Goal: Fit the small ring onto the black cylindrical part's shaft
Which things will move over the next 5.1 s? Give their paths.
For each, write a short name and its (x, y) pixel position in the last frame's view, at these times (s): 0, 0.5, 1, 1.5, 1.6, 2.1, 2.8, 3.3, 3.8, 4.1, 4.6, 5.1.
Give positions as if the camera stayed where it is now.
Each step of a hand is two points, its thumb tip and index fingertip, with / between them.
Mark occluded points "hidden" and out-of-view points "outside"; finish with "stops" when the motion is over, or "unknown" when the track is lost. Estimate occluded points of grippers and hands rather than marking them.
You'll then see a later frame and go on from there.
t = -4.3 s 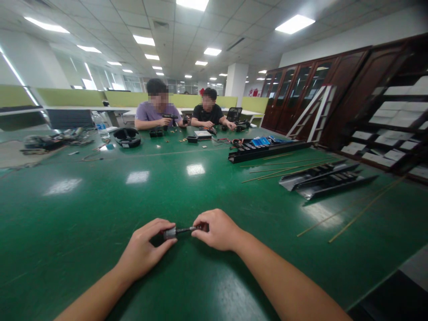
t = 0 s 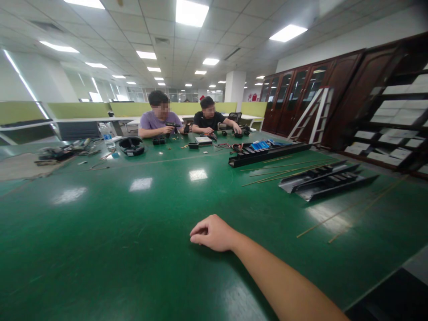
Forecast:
right hand: (191, 241)/(190, 238) (192, 242)/(189, 238) (192, 241)/(190, 238) (193, 242)/(186, 222) (191, 247)/(184, 225) (188, 247)/(184, 235) (187, 245)/(184, 239) (188, 245)/(185, 240) (189, 244)/(186, 240) (189, 244)/(187, 240) (188, 243)/(188, 239) (189, 241)/(190, 236)

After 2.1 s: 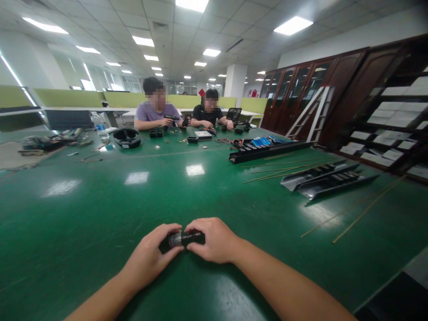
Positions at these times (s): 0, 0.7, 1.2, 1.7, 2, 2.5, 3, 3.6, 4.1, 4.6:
left hand: (180, 246)/(181, 229) (181, 247)/(182, 238) (181, 247)/(181, 238) (180, 246)/(181, 238) (180, 246)/(180, 238) (179, 246)/(179, 235) (177, 245)/(177, 234) (177, 243)/(177, 232) (176, 242)/(176, 231) (175, 242)/(179, 227)
right hand: (190, 248)/(185, 235) (188, 245)/(185, 239) (189, 246)/(186, 240) (190, 244)/(187, 240) (190, 244)/(188, 240) (189, 243)/(189, 239) (190, 241)/(191, 236) (192, 239)/(192, 235) stops

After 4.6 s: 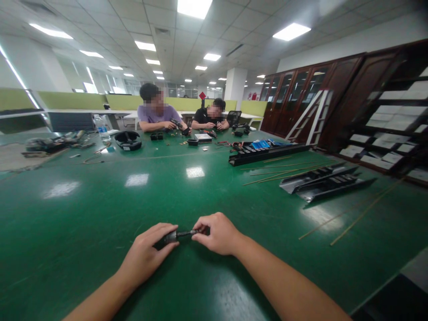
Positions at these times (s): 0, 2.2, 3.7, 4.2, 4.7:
small metal ring: (194, 232) (174, 260) hidden hidden hidden
right hand: (194, 238)/(193, 234) (172, 276)/(172, 265) (199, 228)/(198, 227) stops

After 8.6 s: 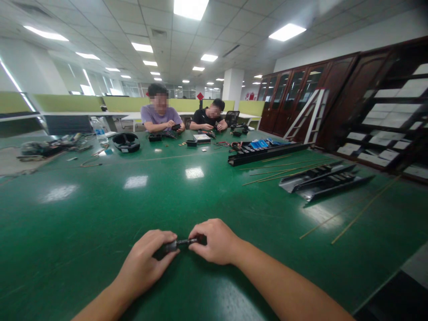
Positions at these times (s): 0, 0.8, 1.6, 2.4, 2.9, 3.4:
small metal ring: (191, 241) (194, 238) (196, 236) (199, 237) (197, 238) (184, 261)
right hand: (191, 248)/(189, 242) (194, 245)/(192, 241) (195, 244)/(194, 240) (198, 245)/(196, 239) (198, 247)/(195, 240) (186, 272)/(183, 263)

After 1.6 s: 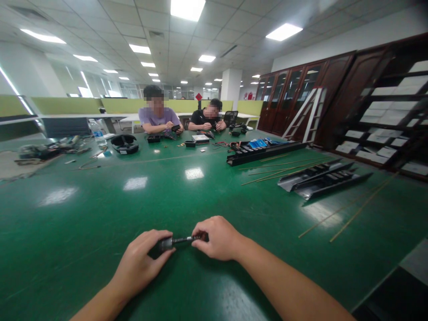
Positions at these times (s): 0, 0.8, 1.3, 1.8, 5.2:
small metal ring: (195, 237) (197, 238) (196, 239) (183, 263) hidden
right hand: (194, 245)/(193, 241) (197, 246)/(195, 239) (196, 247)/(194, 241) (184, 273)/(181, 264) (190, 257)/(187, 249)

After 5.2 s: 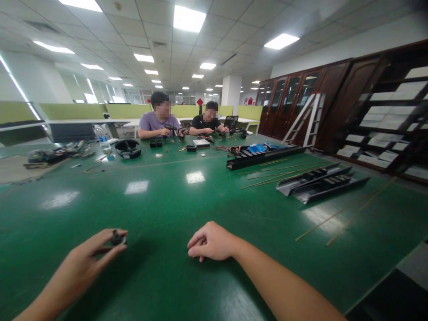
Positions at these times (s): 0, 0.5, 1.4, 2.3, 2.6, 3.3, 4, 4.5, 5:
black cylindrical part with shaft: hidden (177, 252) (177, 250) (176, 251) (176, 252) (175, 251) (174, 250) (172, 247) (171, 245)
small metal ring: hidden hidden hidden hidden hidden (189, 247) (191, 245) (193, 241) (195, 239)
right hand: (190, 258)/(187, 250) (192, 267)/(183, 240) (192, 256)/(183, 247) (190, 256)/(186, 249) (190, 257)/(187, 249) (191, 255)/(188, 249) (190, 253)/(190, 246) (193, 249)/(193, 244) (194, 246)/(194, 241)

